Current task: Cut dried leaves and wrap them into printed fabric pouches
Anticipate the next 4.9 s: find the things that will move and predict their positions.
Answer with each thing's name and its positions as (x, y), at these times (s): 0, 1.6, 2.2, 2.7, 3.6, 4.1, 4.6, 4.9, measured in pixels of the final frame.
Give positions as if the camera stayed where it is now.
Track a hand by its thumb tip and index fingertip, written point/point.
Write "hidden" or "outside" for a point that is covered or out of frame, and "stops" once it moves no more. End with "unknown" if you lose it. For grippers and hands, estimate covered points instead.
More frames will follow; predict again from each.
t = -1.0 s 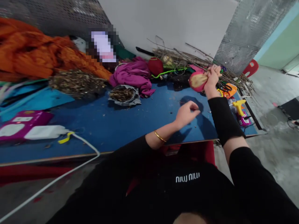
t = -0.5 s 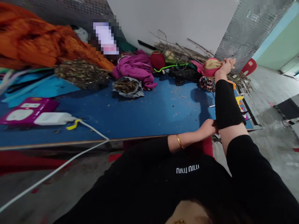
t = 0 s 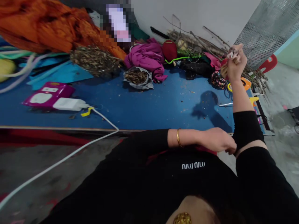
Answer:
pink and gold printed fabric pouch with leaf filling: (226, 68) (200, 101) (198, 98) (195, 101) (196, 99) (199, 91) (194, 93) (199, 94)
left hand: (231, 152)/(227, 158) (205, 112)/(204, 92) (198, 95)/(197, 89) (194, 84)/(189, 94) (203, 102)/(196, 102) (205, 99)/(195, 83) (198, 87)/(201, 91) (201, 99)/(198, 83)
right hand: (234, 57)/(236, 56) (207, 78)/(206, 86) (205, 78)/(205, 86) (202, 81)/(202, 89) (200, 79)/(200, 87) (210, 73)/(208, 83) (206, 75)/(207, 85) (213, 72)/(210, 83)

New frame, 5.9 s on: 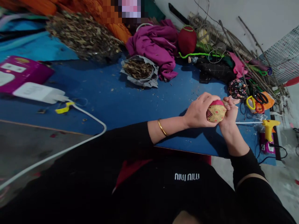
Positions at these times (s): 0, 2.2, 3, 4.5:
pink and gold printed fabric pouch with leaf filling: (216, 111) (207, 115) (204, 120) (201, 120)
left hand: (216, 121)/(219, 101) (213, 101)/(209, 106) (212, 89)/(206, 111) (213, 96)/(205, 109)
right hand: (231, 93)/(227, 100) (223, 98)/(222, 107) (222, 102)/(216, 109) (213, 103)/(211, 109)

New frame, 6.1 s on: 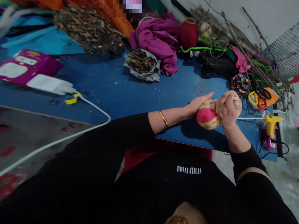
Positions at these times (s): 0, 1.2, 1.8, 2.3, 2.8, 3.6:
pink and gold printed fabric pouch with leaf filling: (208, 114) (216, 109) (212, 108) (215, 108) (208, 113) (207, 114)
left hand: (215, 88)/(211, 106) (219, 119)/(222, 97) (214, 94)/(218, 103) (217, 96)/(218, 95) (210, 97)/(209, 103) (212, 109)/(209, 106)
right hand: (232, 95)/(223, 104) (236, 84)/(228, 94) (247, 91)/(234, 98) (244, 88)/(229, 93) (222, 93)/(213, 104) (212, 100)/(203, 93)

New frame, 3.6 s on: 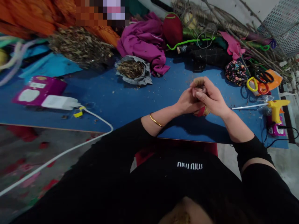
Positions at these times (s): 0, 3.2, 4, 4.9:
pink and gold printed fabric pouch with leaf filling: (200, 107) (208, 98) (206, 91) (208, 93)
left hand: (207, 102)/(204, 99) (213, 103)/(216, 87) (208, 104)/(207, 80) (210, 111)/(208, 82)

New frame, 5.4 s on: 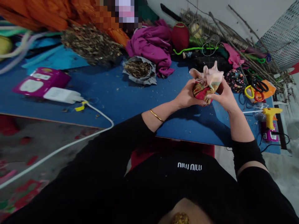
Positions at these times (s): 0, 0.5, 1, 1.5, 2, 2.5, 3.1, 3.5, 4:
pink and gold printed fabric pouch with leaf filling: (204, 89) (209, 93) (213, 100) (206, 106) (201, 106) (208, 102) (205, 102) (200, 106) (201, 105)
right hand: (204, 97)/(207, 76) (213, 91)/(216, 78) (217, 111)/(217, 110) (214, 123)/(217, 122) (211, 94)/(209, 91) (218, 79)/(221, 87) (213, 89)/(216, 75) (192, 111)/(194, 87) (215, 98)/(218, 86)

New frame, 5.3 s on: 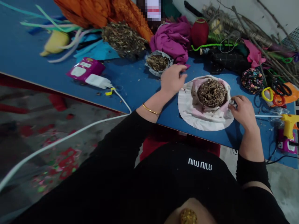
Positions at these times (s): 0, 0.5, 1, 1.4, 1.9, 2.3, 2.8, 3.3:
grey cloth wrapper: (158, 63) (165, 65) (206, 77) (214, 76) (203, 81) (200, 79) (218, 85) (147, 39)
small ball of dried leaves: (157, 61) (164, 63) (205, 73) (220, 83) (231, 81) (238, 82) stops
left hand: (186, 72)/(184, 69) (171, 65)/(159, 57) (204, 58)/(209, 68) (210, 61)/(215, 79) (195, 59)/(204, 70) (200, 69)/(201, 71) (211, 90)/(224, 84) (139, 29)/(146, 19)
right hand: (230, 105)/(229, 100) (229, 104)/(229, 100) (209, 88)/(214, 68) (207, 82)/(216, 63) (229, 74)/(222, 62) (233, 77)/(227, 63) (240, 76)/(230, 65) (247, 77)/(234, 71)

